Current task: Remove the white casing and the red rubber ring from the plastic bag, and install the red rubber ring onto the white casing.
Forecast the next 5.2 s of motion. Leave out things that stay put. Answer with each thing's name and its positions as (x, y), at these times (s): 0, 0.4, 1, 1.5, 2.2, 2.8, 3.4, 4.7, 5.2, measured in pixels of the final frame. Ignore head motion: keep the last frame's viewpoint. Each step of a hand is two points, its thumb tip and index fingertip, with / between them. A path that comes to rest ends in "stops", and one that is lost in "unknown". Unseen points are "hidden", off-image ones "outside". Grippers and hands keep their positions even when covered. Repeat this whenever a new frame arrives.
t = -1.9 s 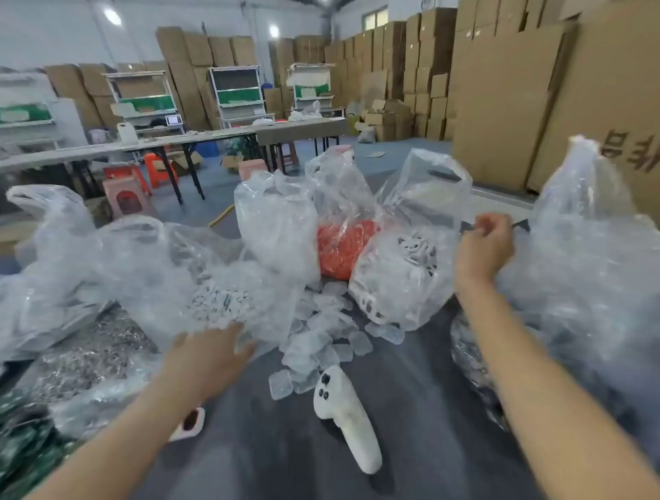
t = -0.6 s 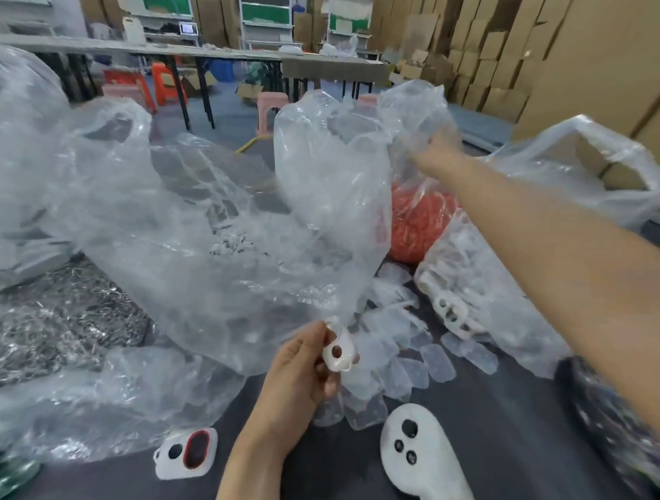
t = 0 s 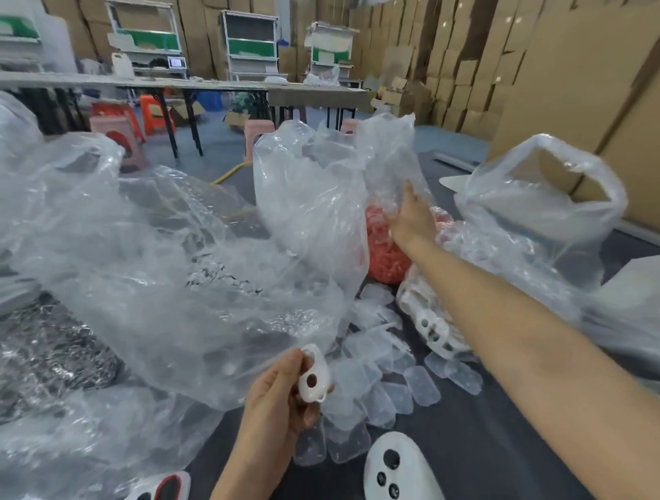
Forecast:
white plastic casing: (313, 374) (311, 374) (309, 373) (309, 373) (314, 373) outside outside outside outside
red rubber ring: hidden hidden hidden hidden (370, 327) (285, 450) outside outside outside
plastic bag of red rings: (392, 222) (394, 225) (404, 259) (402, 248) (402, 241) stops
left hand: (297, 353)/(317, 364) (297, 352)/(313, 368) (295, 349)/(314, 364) (298, 353)/(311, 361) (294, 369)/(312, 359) outside outside outside outside
right hand: (385, 211)/(404, 186) (380, 233)/(394, 234) (370, 254)/(383, 273) (408, 246)/(406, 236) (373, 317)/(366, 304) outside outside outside outside

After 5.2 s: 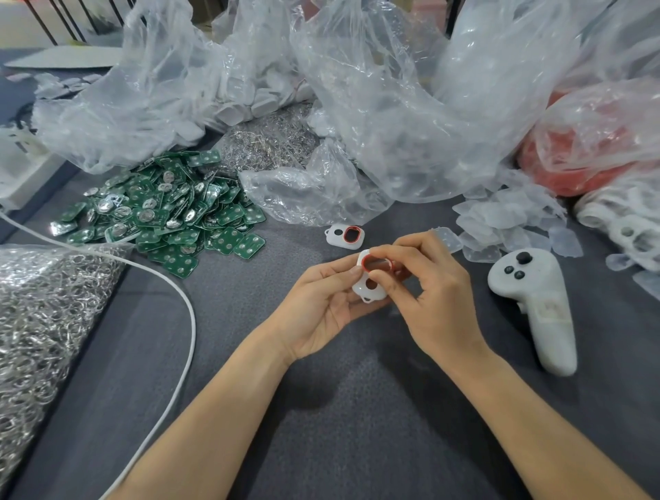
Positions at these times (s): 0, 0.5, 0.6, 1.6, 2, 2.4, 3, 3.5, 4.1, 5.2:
white plastic casing: (371, 276) (367, 277) (366, 278) (373, 274) (371, 274) (369, 270) (373, 277) (373, 278) (358, 278) (368, 284)
red rubber ring: (377, 264) (373, 262) (372, 262) (376, 264) (376, 261) (384, 259) (380, 265) (377, 265) hidden (368, 273)
left hand: (364, 268)/(391, 259) (365, 265)/(393, 257) (364, 265)/(391, 257) (368, 270)/(390, 254) (367, 267)/(387, 252) (365, 266)/(388, 254) (372, 270)/(396, 260) (370, 270)/(392, 264) (358, 260)/(382, 266) (368, 272)/(387, 274)
right hand: (378, 270)/(374, 249) (364, 274)/(365, 254) (363, 276)/(364, 255) (383, 265)/(374, 254) (378, 268)/(377, 255) (377, 260)/(376, 238) (383, 274)/(378, 257) (380, 272)/(375, 251) (369, 271)/(359, 252) (378, 276)/(370, 275)

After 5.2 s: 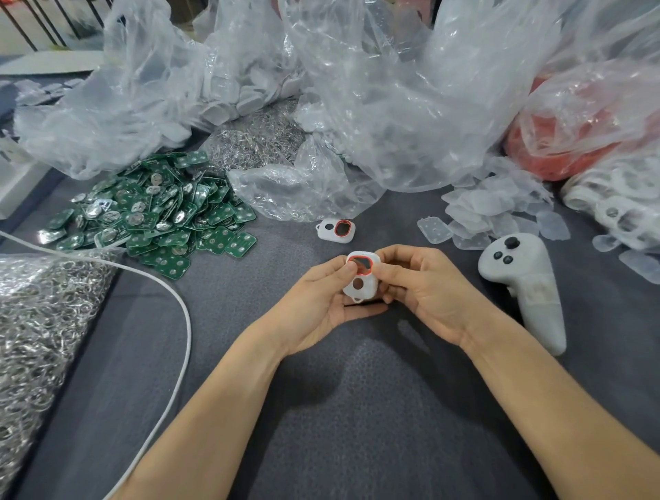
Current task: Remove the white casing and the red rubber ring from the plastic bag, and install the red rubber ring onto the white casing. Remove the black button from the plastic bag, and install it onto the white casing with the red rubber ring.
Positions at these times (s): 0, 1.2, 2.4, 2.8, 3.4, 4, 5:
white plastic casing: (361, 276) (361, 273) (444, 276) (444, 276) (456, 285) (453, 283) (471, 291)
red rubber ring: (360, 265) hidden hidden hidden (459, 272) (457, 270) (474, 278)
left hand: (359, 263)/(379, 265) (360, 257)/(373, 271) (447, 245)/(465, 256) (448, 247)/(466, 254) (458, 254)/(486, 264) (452, 255)/(484, 266) (480, 269)/(502, 277)
right hand: (370, 268)/(362, 267) (358, 271)/(358, 271) outside outside outside outside outside

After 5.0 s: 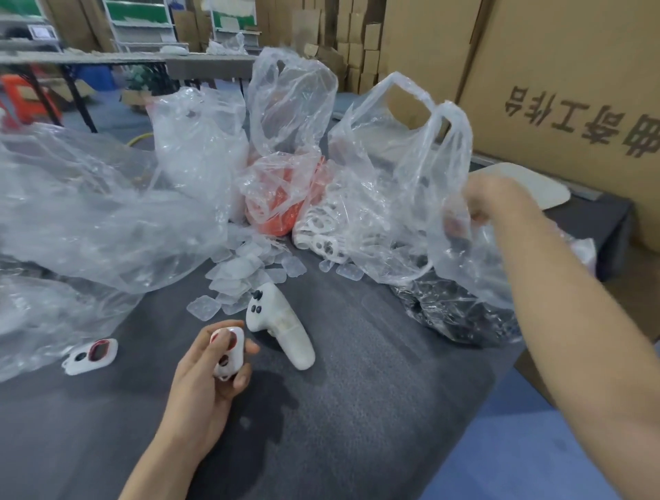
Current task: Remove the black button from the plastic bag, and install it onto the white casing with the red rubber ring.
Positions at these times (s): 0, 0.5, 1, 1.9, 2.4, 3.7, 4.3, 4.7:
white plastic casing: (229, 353) (230, 351) (230, 351) (202, 362) (204, 356) (225, 342) (230, 345) (234, 343)
red rubber ring: (227, 341) (227, 339) (228, 339) (199, 352) (199, 350) (220, 334) (228, 338) (230, 335)
black button: hidden hidden hidden (232, 319) (232, 326) (220, 333) (227, 339) (229, 337)
plastic bag of black buttons: (469, 273) (475, 273) (482, 272) (369, 302) stops
left hand: (231, 331)/(245, 330) (232, 331)/(246, 328) (233, 333)/(246, 330) (201, 355)/(212, 352) (204, 352)/(220, 323) (216, 345)/(227, 321) (226, 349)/(233, 337) (238, 352)/(236, 335)

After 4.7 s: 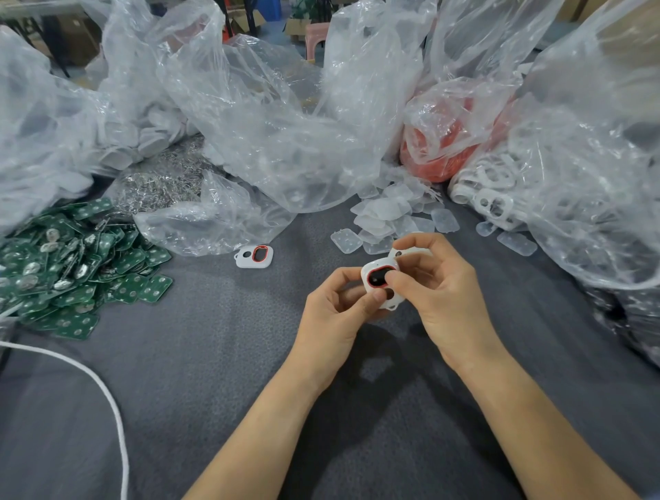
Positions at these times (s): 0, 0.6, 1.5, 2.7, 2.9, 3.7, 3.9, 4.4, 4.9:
white plastic casing: (383, 283) (385, 284) (380, 284) (348, 288) (354, 294) (373, 293) (375, 293) (374, 293) (369, 302)
black button: (379, 276) (382, 277) (376, 278) (347, 281) (353, 282) (369, 280) (369, 282) (371, 280) (366, 290)
left hand: (385, 295)/(383, 277) (384, 290)/(383, 272) (369, 277)/(373, 273) (342, 271)/(356, 250) (353, 279)/(358, 271) (375, 292)/(377, 265) (373, 294)/(373, 269) (369, 285)/(376, 269) (360, 294)/(368, 286)
right hand: (380, 272)/(390, 248) (378, 273)/(394, 235) (374, 274)/(388, 234) (357, 286)/(354, 273) (357, 290)/(366, 263) (372, 277)/(376, 255) (371, 281)/(369, 263) (373, 278)/(368, 264) (367, 290)/(363, 284)

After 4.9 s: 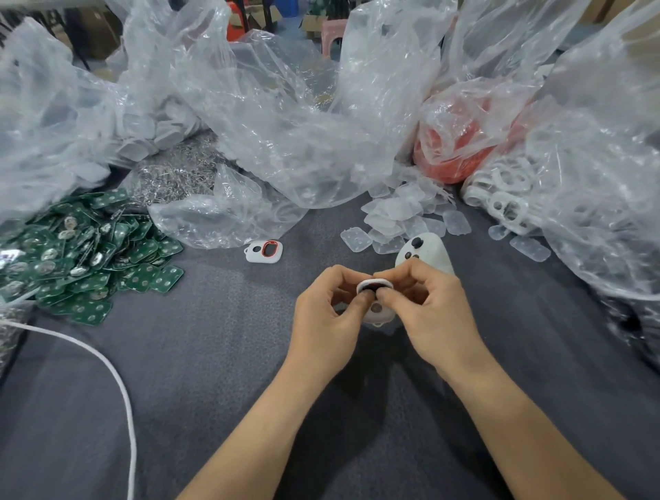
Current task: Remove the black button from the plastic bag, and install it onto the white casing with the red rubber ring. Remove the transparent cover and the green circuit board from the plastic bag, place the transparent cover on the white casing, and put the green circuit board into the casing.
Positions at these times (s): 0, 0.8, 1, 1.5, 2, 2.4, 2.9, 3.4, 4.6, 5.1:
white plastic casing: (376, 301) (368, 305) (368, 300) (363, 296) (304, 264) (251, 251) (248, 246) (246, 244) (288, 256) (296, 262)
black button: (374, 289) (368, 291) (366, 289) (361, 285) (302, 263) (242, 243) (240, 239) (239, 238) (279, 257) (286, 261)
plastic bag of small white parts: (291, 133) (291, 133) (291, 133) (291, 133) (291, 133) (291, 133) (262, 150) (309, 147) (259, 149) (259, 149)
small white button: hidden hidden hidden hidden hidden hidden hidden hidden (299, 265) (315, 258)
left hand: (368, 292)/(377, 285) (359, 293)/(370, 290) (358, 294)/(371, 284) (356, 290)/(363, 288) (309, 263)/(316, 256) (248, 244)/(250, 242) (246, 238)/(248, 235) (244, 234)/(243, 232) (278, 253)/(275, 250) (286, 262)/(281, 251)
right hand: (375, 289)/(371, 283) (372, 294)/(367, 291) (371, 289)/(368, 284) (368, 288)/(366, 272) (312, 263)/(301, 238) (251, 27)/outside (194, 156)/(191, 159) (311, 153)/(310, 163) (299, 265)/(299, 258) (312, 258)/(312, 251)

